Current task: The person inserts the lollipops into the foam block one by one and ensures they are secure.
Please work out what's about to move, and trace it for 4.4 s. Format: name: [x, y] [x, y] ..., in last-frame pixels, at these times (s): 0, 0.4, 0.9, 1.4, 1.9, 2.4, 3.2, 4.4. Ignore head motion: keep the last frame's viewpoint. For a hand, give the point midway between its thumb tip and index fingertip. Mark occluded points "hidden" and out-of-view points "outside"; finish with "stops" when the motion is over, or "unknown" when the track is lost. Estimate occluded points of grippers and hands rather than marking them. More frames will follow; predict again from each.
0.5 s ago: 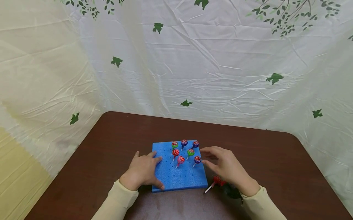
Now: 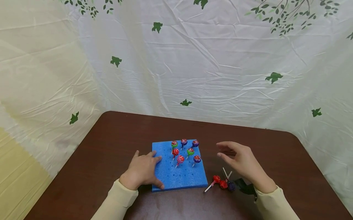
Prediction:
purple lollipop: [231, 187] [231, 187] [231, 187] [232, 185] [235, 179] [245, 155] [195, 151] [173, 164]
right hand: [222, 150] [233, 159] [237, 177] [234, 183] [238, 177] [246, 155] [199, 151] [177, 163]

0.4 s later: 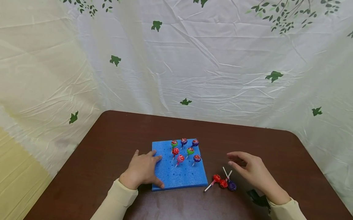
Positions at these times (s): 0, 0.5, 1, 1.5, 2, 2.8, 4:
purple lollipop: [232, 186] [232, 186] [232, 184] [235, 178] [245, 155] [195, 150] [173, 163]
right hand: [233, 159] [237, 176] [234, 183] [238, 177] [246, 154] [199, 151] [177, 162]

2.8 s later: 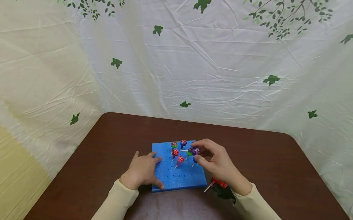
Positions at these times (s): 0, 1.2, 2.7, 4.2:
purple lollipop: [195, 151] [173, 164] [171, 167] [170, 168]
right hand: [199, 151] [177, 163] [175, 167] [174, 168]

